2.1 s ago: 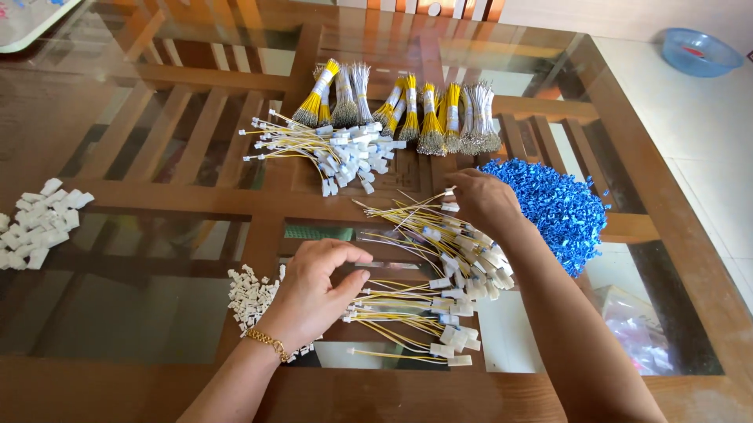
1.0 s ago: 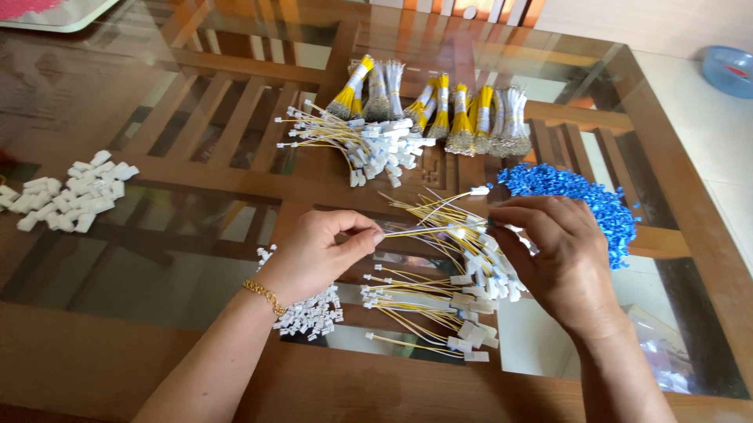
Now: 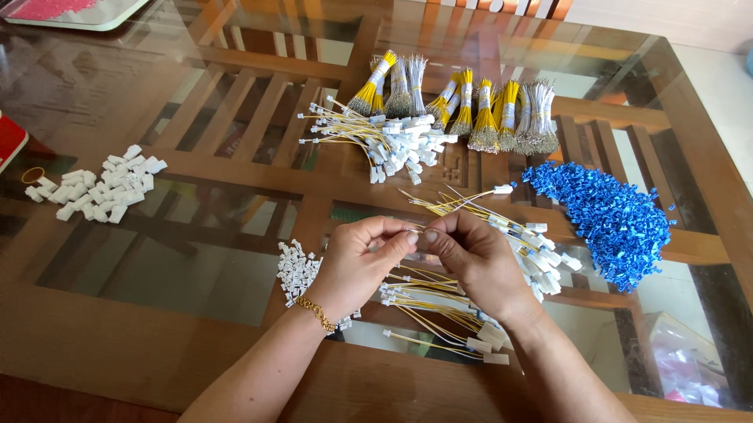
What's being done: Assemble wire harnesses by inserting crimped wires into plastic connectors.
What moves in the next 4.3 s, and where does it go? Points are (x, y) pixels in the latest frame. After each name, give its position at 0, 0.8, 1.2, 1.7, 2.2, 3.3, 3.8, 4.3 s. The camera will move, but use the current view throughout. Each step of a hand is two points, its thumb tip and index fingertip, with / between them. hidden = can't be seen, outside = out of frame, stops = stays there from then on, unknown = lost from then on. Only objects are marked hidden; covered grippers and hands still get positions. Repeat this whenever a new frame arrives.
yellow and white wire pair with white plug: (424, 229) (423, 230) (421, 232) (408, 228) (412, 232) (405, 233) (421, 230) (420, 231)
small white plastic connector: hidden hidden hidden hidden hidden (375, 222) (408, 228) (406, 230)
left hand: (413, 240)/(419, 233) (408, 232)/(412, 220) (407, 227)/(411, 222) (393, 226)/(398, 227) (345, 279)/(348, 282) (376, 231)/(378, 211) (405, 230)/(409, 216) (400, 230)/(408, 218)
right hand: (424, 237)/(427, 245) (433, 227)/(428, 241) (428, 232)/(424, 247) (411, 240)/(415, 239) (418, 244)/(418, 247) (414, 248)/(411, 251) (423, 237)/(421, 244) (429, 248)/(428, 247)

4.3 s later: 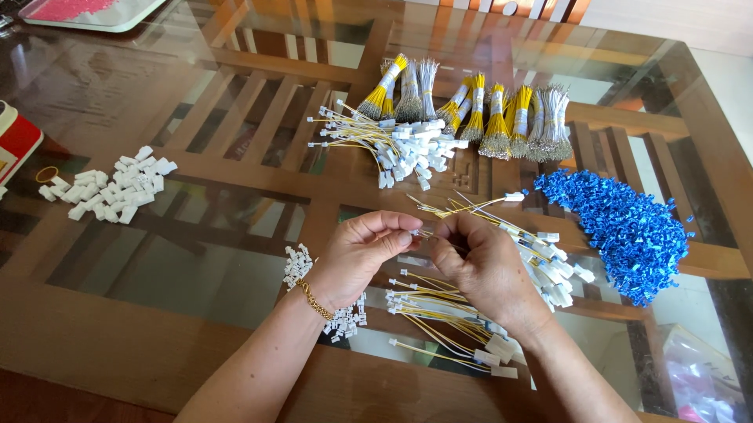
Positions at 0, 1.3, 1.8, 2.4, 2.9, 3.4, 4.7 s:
yellow and white wire pair with white plug: (428, 235) (431, 236) (453, 293) hidden hidden hidden hidden
yellow and white wire pair with white plug: (482, 204) (482, 204) (476, 202) (480, 208) (454, 232) (434, 235) (415, 245)
small white plastic connector: (414, 234) (421, 237) (409, 282) hidden hidden hidden hidden
left hand: (408, 234)/(416, 221) (415, 243)/(422, 232) (413, 293)/(424, 285) (455, 219)/(449, 170) (407, 241)/(413, 234) (424, 241)/(428, 236) (399, 253)/(398, 235)
right hand: (437, 252)/(436, 251) (431, 251)/(431, 250) (522, 192)/(513, 180) (510, 202)/(514, 197) (514, 239)/(518, 237) (441, 244)/(440, 241) (423, 252)/(423, 253)

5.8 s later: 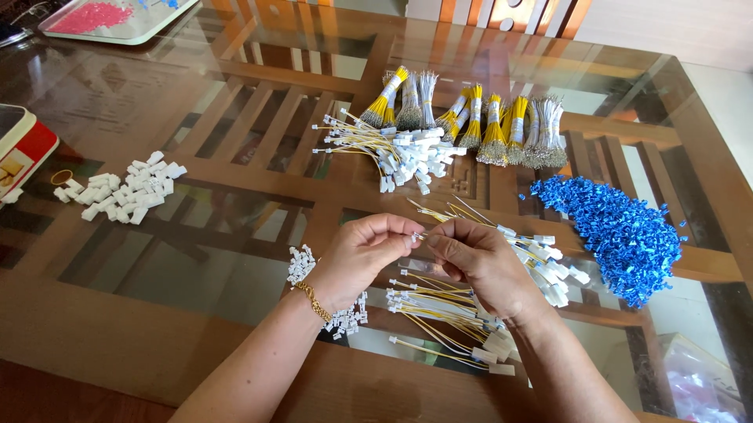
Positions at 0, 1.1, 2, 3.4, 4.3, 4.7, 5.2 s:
yellow and white wire pair with white plug: (427, 236) (430, 234) (427, 237) (431, 239) (437, 243) (433, 258) (451, 282)
small white plastic connector: (415, 236) (419, 232) (415, 236) (421, 239) (429, 244) (423, 259) (409, 274)
left hand: (411, 243)/(420, 228) (411, 234)/(418, 221) (412, 238)/(416, 224) (417, 240)/(421, 228) (424, 246)/(429, 237) (420, 261)/(428, 252) (409, 284)/(421, 273)
right hand: (428, 242)/(428, 249) (434, 237)/(431, 248) (430, 245)/(430, 255) (433, 249)/(433, 258) (441, 256)/(437, 256) (439, 268)/(436, 265) (498, 215)/(497, 210)

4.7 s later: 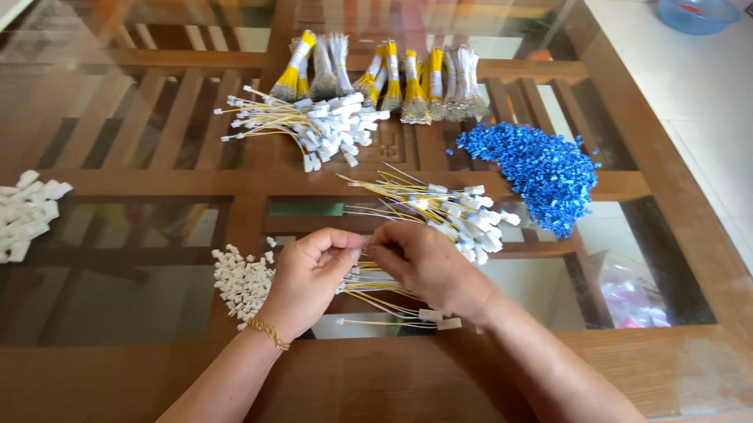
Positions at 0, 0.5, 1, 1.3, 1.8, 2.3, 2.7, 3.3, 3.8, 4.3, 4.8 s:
yellow and white wire pair with white plug: (367, 248) (392, 268) (390, 268) hidden hidden hidden hidden hidden hidden hidden hidden
yellow and white wire pair with white plug: hidden hidden hidden (390, 200) (384, 203) (400, 229) (395, 217) (363, 233) (364, 230) (364, 234) (358, 237)
small white plastic connector: (358, 250) (348, 268) hidden hidden hidden hidden hidden hidden hidden hidden hidden
left hand: (356, 254)/(362, 243) (351, 278)/(361, 265) (358, 278)/(366, 264) (353, 242)/(359, 223) (356, 219)/(360, 197) (387, 237)/(396, 239) (335, 234)/(342, 234) (349, 244)/(355, 239) (353, 238)/(358, 230) (351, 235)/(354, 228) (348, 234)/(352, 238)
right hand: (374, 258)/(373, 255) (434, 189)/(433, 183) (411, 209)/(413, 197) (419, 197)/(421, 189) (406, 203)/(414, 197) (421, 226)/(424, 218) (468, 214)/(471, 196) (370, 244)/(372, 243) (369, 235)/(369, 241) (369, 240)/(371, 248) (369, 252)/(370, 247)

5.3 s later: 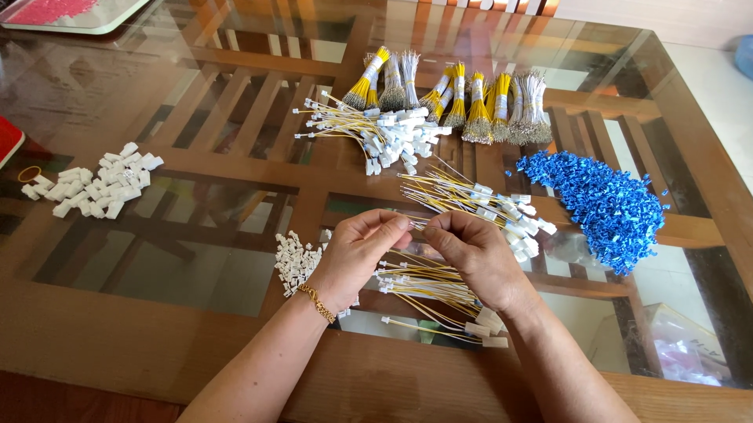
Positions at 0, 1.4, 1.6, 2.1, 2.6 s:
yellow and white wire pair with white plug: (419, 223) (396, 225) (401, 226) (415, 226) (415, 225)
small white plastic connector: hidden hidden (381, 212) (401, 217) (405, 223)
left hand: (403, 220)/(413, 227) (354, 229)/(353, 226) (376, 205)/(380, 207) (392, 213)/(402, 211) (396, 217)/(403, 216)
right hand: (424, 234)/(420, 242) (407, 239)/(408, 240) (413, 231)/(412, 235) (420, 236)/(421, 236) (421, 242)/(424, 242)

